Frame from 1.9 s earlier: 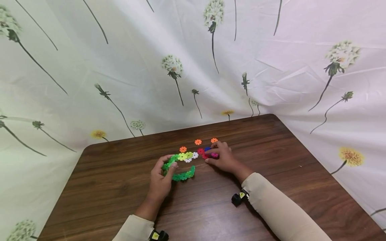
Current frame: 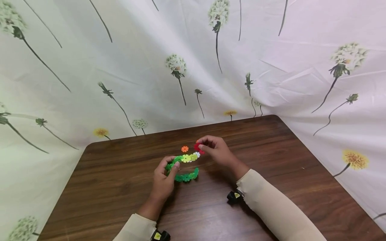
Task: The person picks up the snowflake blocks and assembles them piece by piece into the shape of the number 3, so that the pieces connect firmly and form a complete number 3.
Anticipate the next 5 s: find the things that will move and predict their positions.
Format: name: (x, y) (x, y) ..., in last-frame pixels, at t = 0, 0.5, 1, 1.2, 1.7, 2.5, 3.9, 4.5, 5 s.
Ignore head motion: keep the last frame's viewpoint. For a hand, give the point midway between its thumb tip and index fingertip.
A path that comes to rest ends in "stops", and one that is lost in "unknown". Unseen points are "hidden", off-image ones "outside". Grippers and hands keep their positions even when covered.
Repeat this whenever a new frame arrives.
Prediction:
red snowflake block: (198, 147) (184, 148) (178, 152) (176, 156) (177, 158) hidden (175, 156) stops
right hand: (190, 145) (176, 145) (170, 148) (168, 152) (170, 153) (167, 160) stops

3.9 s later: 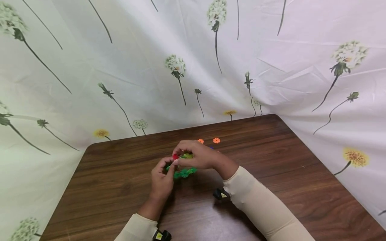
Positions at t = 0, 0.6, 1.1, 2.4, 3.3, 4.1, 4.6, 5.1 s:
green and yellow snowflake block assembly: (179, 169) (180, 170) (179, 168) (175, 162) stops
right hand: (167, 161) (168, 163) (168, 160) (190, 141) (198, 143) (197, 147) (194, 151) (195, 152)

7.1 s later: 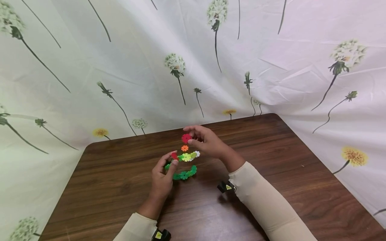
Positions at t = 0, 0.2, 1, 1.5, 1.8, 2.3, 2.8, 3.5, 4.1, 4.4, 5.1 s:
green and yellow snowflake block assembly: (177, 164) (178, 164) (180, 166) (181, 166) (180, 168) (180, 170) (179, 170) (178, 168) (172, 164) stops
red snowflake block: (174, 156) (176, 156) (175, 158) (176, 158) (176, 159) (175, 160) (176, 161) (173, 159) (168, 156) (169, 156) (164, 156)
red snowflake block: (186, 139) (181, 143) (174, 148) (173, 152) (172, 156) (172, 158) (173, 160) (171, 157) (164, 154) (164, 154) (160, 154)
left hand: (169, 156) (170, 157) (169, 159) (170, 159) (171, 159) (172, 160) (172, 162) (171, 158) (162, 153) (159, 153) (158, 154)
right hand: (178, 137) (174, 142) (166, 147) (165, 150) (164, 153) (165, 157) (166, 156) (164, 151) (181, 141) (186, 139) (190, 141)

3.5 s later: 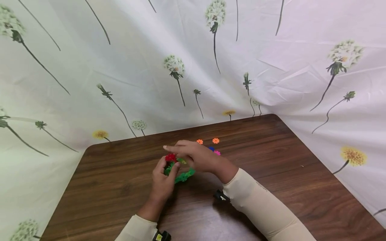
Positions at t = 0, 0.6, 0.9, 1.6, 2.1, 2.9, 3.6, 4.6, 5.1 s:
green and yellow snowflake block assembly: (177, 169) (171, 165) (171, 165) (168, 166) (166, 164) (167, 163) (167, 164) (171, 166) (174, 169)
red snowflake block: (173, 160) (167, 157) (168, 158) (164, 157) (160, 156) (161, 156) (161, 156) (168, 160) (173, 162)
red snowflake block: (171, 158) (164, 155) (163, 156) (160, 155) (156, 155) (157, 155) (157, 155) (163, 157) (169, 158)
pink snowflake block: (218, 153) (218, 153) (218, 153) (218, 153) (218, 153) (217, 155) (218, 154) (201, 142) (186, 148)
left hand: (171, 159) (161, 154) (158, 154) (158, 155) (154, 154) (154, 155) (154, 155) (157, 156) (163, 158)
right hand: (164, 152) (180, 142) (185, 140) (189, 142) (199, 144) (208, 154) (209, 155) (192, 141) (178, 146)

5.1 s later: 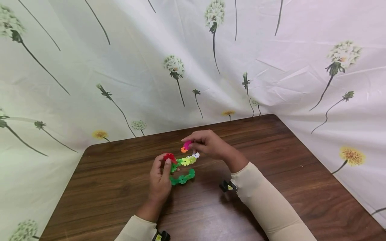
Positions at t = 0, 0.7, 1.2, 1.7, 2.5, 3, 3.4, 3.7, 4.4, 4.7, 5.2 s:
pink snowflake block: (188, 145) (178, 150) (176, 154) (175, 153) (172, 152) (169, 151) (168, 151) (166, 153) (167, 155) stops
right hand: (178, 145) (171, 149) (172, 154) (170, 156) (171, 146) (188, 136) (195, 142) (198, 147) (195, 151) stops

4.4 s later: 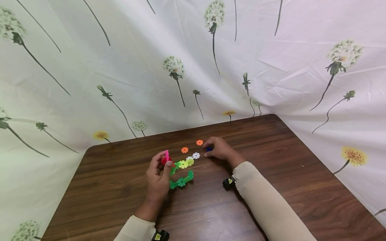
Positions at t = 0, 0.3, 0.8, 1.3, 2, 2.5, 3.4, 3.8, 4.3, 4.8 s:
blue snowflake block: (209, 149) (209, 149) (210, 150) (208, 148) (187, 142) (176, 148) (171, 153) stops
left hand: (161, 156) (162, 157) (162, 157) (162, 157) (163, 157) (164, 158) (166, 159) (167, 160) (168, 161) (163, 157)
right hand: (196, 151) (198, 150) (199, 151) (198, 151) (180, 142) (171, 148) (164, 153) (163, 152) (162, 154) (163, 150)

